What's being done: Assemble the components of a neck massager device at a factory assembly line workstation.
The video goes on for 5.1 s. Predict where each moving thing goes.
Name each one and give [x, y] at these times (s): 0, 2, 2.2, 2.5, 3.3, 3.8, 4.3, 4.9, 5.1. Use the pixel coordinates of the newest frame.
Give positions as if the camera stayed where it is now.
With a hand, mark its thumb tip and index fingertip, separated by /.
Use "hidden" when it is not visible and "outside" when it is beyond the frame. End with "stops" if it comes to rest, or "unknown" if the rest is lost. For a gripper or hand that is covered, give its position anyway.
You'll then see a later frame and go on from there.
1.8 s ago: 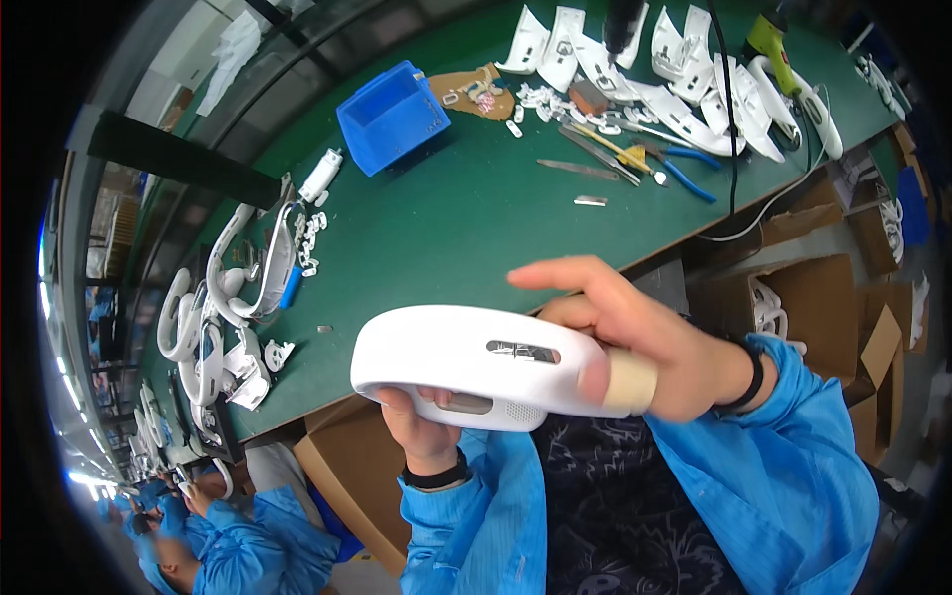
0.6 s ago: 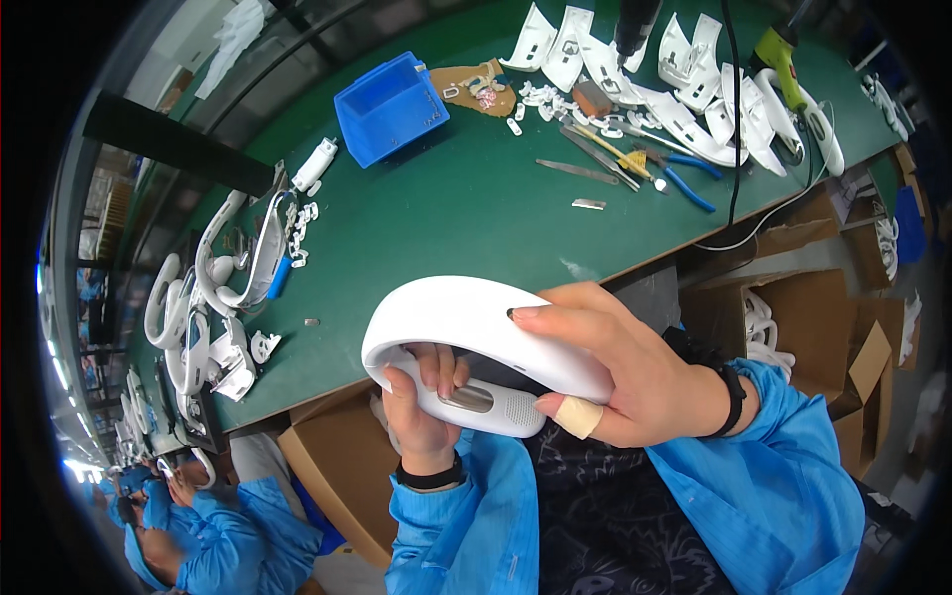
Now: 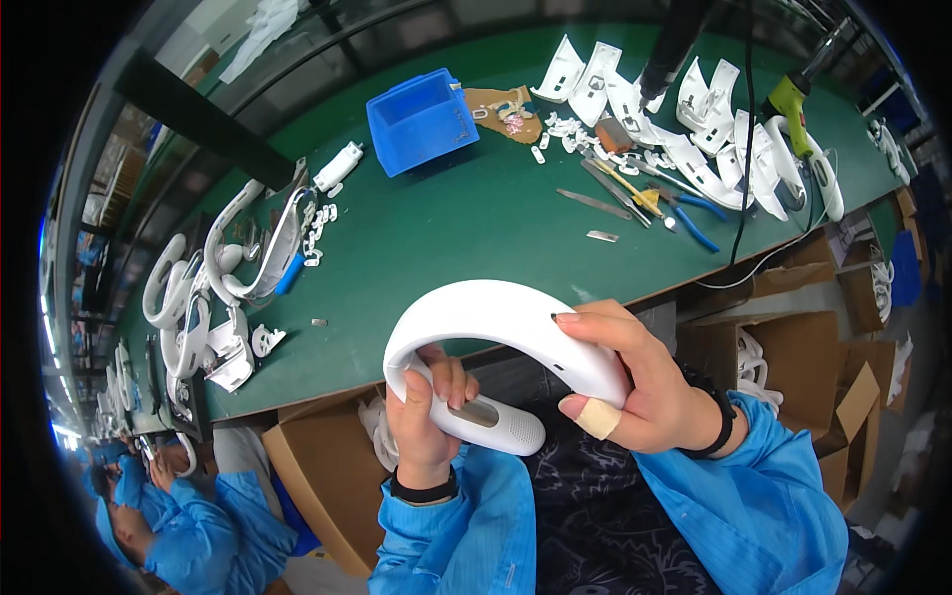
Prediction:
white neck massager: [476, 308] [423, 424] [427, 419] [427, 409] [423, 313] [328, 381] [394, 469] [388, 416] hidden
left hand: [400, 375]/[435, 348] [399, 379]/[406, 342] [401, 379]/[414, 344] [405, 370]/[412, 341] [387, 392]/[395, 344] [361, 442]/[339, 404] [399, 486]/[401, 484] [388, 439]/[391, 438] [351, 442]/[352, 439]
right hand: [574, 404]/[562, 321] [530, 458]/[476, 465] [535, 449]/[480, 455] [531, 452]/[479, 449] [534, 420]/[524, 308] [439, 436]/[403, 351] [505, 276]/[487, 234] [589, 280]/[576, 246] [638, 275]/[631, 246]

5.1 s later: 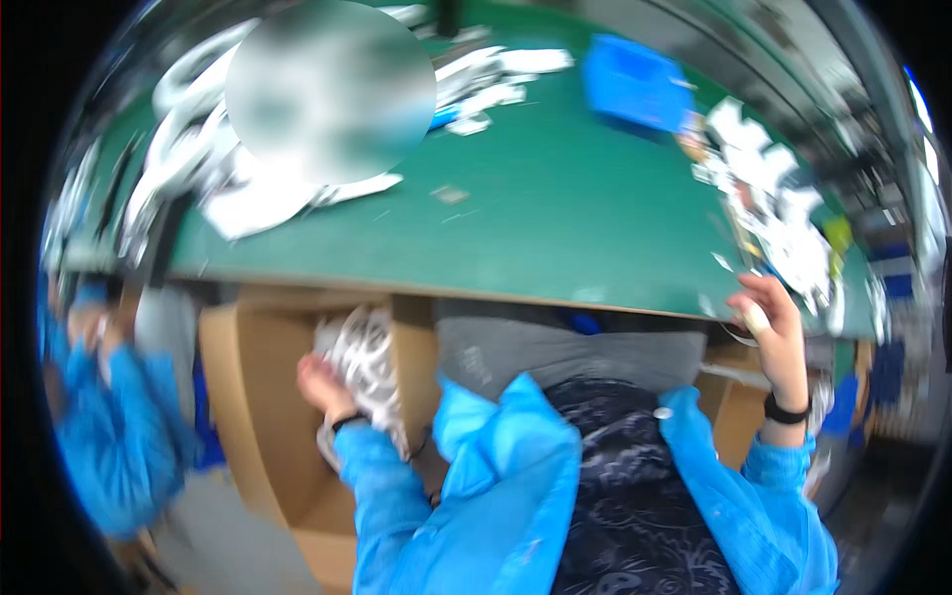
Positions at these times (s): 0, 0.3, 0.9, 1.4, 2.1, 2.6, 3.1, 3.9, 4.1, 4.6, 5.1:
white neck massager: hidden hidden [681, 454] [687, 441] [735, 424] [826, 375] [734, 335] [802, 263] [796, 266] [803, 262] [804, 247]
white curved outer cover with button panel: hidden hidden hidden hidden [735, 425] [807, 388] [690, 364] [763, 299] [754, 300] [760, 302] [770, 290]
small red arrow sticker: hidden hidden hidden hidden hidden [818, 396] [708, 375] [770, 327] [761, 330] [766, 334] [781, 323]
left hand: [302, 370]/[304, 367] [326, 410]/[343, 383] [808, 555]/[791, 572] [817, 500]/[811, 523] [819, 481]/[809, 494] [782, 376]/[749, 286] [636, 268]/[618, 216] [804, 348]/[750, 238] [793, 349]/[749, 239] [793, 347]/[755, 237] [767, 346]/[775, 243]
right hand: [743, 299]/[738, 276] [831, 321]/[826, 309] [650, 454]/[649, 456] [668, 449]/[670, 451] [739, 440]/[740, 437] [832, 416]/[819, 384] [757, 422]/[751, 363] [747, 384]/[767, 313] [737, 381]/[766, 311] [747, 379]/[777, 310] [776, 344]/[803, 320]

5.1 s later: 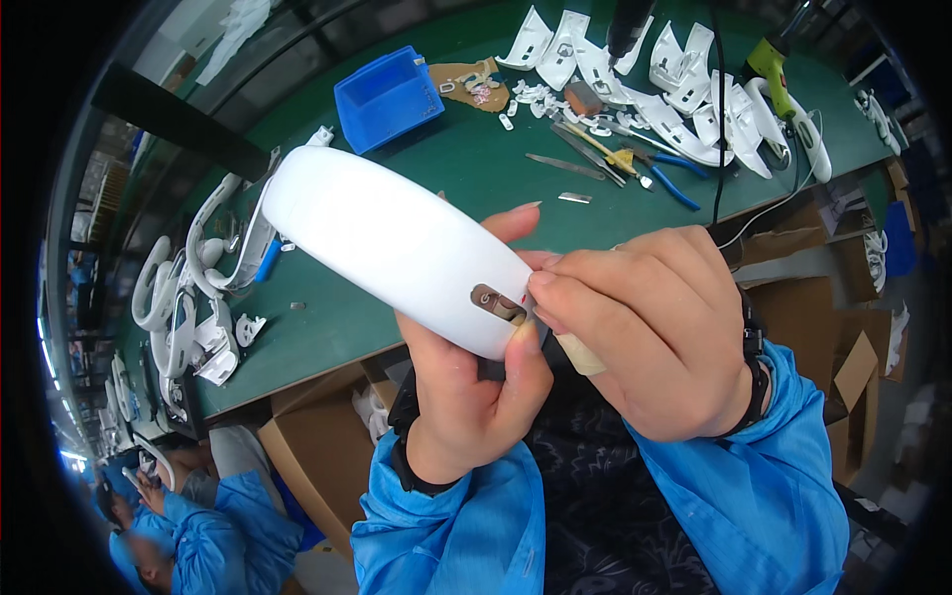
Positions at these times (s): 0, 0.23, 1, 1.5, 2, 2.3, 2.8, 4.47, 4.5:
white neck massager: [379, 231] [384, 214] [377, 187] [374, 183] [268, 329] [257, 346] [282, 233] [441, 212] [440, 214]
white curved outer cover with button panel: [454, 275] [469, 266] [484, 255] [470, 256] [328, 358] [320, 383] [366, 272] hidden hidden
left hand: [532, 329]/[431, 214] [541, 319]/[453, 221] [541, 320]/[485, 228] [527, 331]/[472, 228] [382, 387]/[286, 281] [379, 413]/[278, 307] [439, 337]/[360, 238] [406, 137]/[395, 121] [420, 138]/[405, 116]
right hand: [569, 314]/[559, 275] [578, 317]/[568, 269] [568, 336]/[564, 283] [553, 315]/[557, 290] [492, 92]/[489, 86] [492, 98]/[500, 99] [459, 157]/[449, 127] [527, 281]/[476, 311] [526, 283]/[477, 312]

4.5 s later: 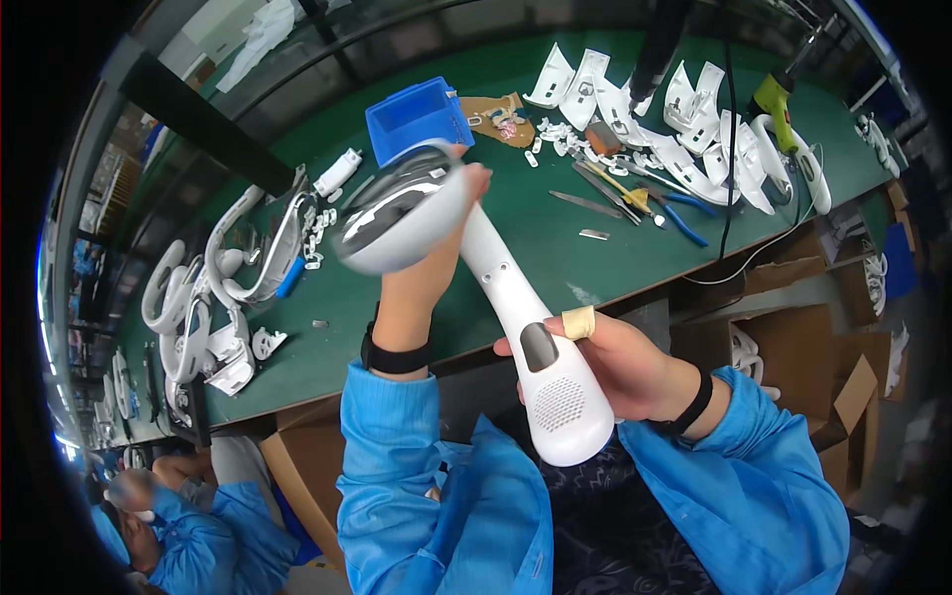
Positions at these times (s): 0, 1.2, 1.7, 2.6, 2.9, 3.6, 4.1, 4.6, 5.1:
white neck massager: [476, 245] [499, 260] [470, 269] [508, 258] [512, 259] [514, 268] [514, 264] [511, 248] [515, 259]
black electric screwdriver: [659, 42] [691, 64] [686, 64] [668, 64] [660, 101] [623, 192] [617, 210] [687, 106] [687, 58]
left hand: [460, 172]/[444, 150] [507, 171]/[474, 143] [465, 164]/[436, 147] [518, 153]/[497, 128] [520, 152]/[499, 139] [523, 159]/[498, 142] [524, 155]/[502, 137] [537, 160]/[512, 133] [546, 178]/[520, 159]
right hand: [553, 313]/[504, 338] [694, 52]/[699, 32] unknown

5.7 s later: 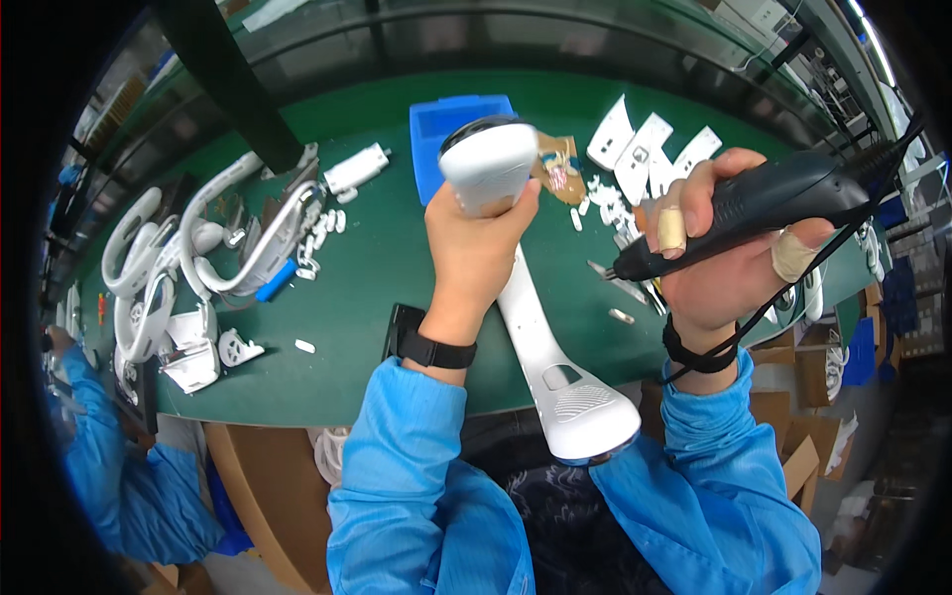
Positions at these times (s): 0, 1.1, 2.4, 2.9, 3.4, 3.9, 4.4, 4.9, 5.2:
white neck massager: [516, 290] [532, 323] [523, 306] [531, 254] [455, 249] [460, 238] [508, 302] [604, 410] [598, 350]
black electric screwdriver: [751, 208] [621, 322] [767, 154] [776, 160] stops
left hand: [538, 188]/[515, 158] [567, 203]/[550, 182] [558, 205]/[546, 186] [503, 202]/[477, 171] [219, 421]/[264, 221] [456, 451]/[280, 265] [500, 372]/[508, 334] [572, 491]/[590, 429] [578, 453]/[568, 387]
right hand: [837, 239]/[719, 148] [717, 409]/[577, 302] [837, 133]/[771, 96] [721, 361]/[707, 345] [515, 507]/[548, 372] [554, 421]/[515, 375] [557, 461]/[538, 401] [591, 467]/[554, 422] [588, 408]/[570, 374]

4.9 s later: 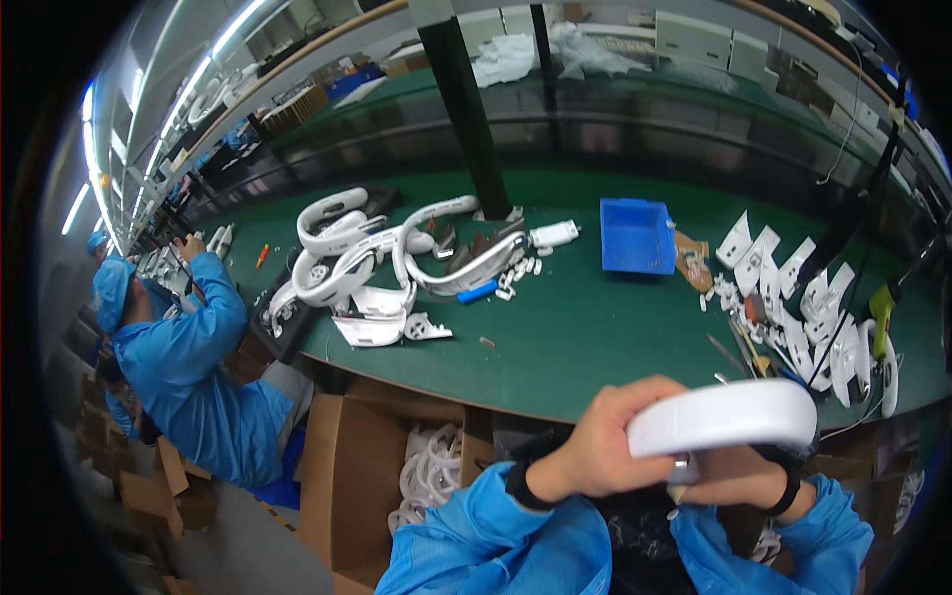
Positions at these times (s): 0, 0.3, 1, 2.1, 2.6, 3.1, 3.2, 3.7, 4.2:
white neck massager: [699, 419] [703, 378] [676, 348] [611, 312] [586, 348] [604, 344] [603, 344] [610, 345] [599, 297]
white curved outer cover with button panel: hidden hidden hidden [642, 449] [649, 404] [656, 376] [658, 378] [683, 378] [753, 345]
left hand: [667, 458]/[690, 406] [679, 423]/[681, 372] [661, 390]/[662, 351] [634, 340]/[635, 323] [550, 303]/[590, 297] [658, 411]/[612, 281] [657, 411]/[613, 284] [667, 415]/[645, 302] [668, 370]/[641, 296]
right hand: [675, 488]/[658, 441] [684, 446]/[677, 413] [689, 441]/[683, 392] [696, 452]/[685, 423] [670, 437]/[699, 369] [669, 435]/[693, 366] [672, 436]/[695, 367] [713, 433]/[731, 362] [759, 397]/[740, 370]

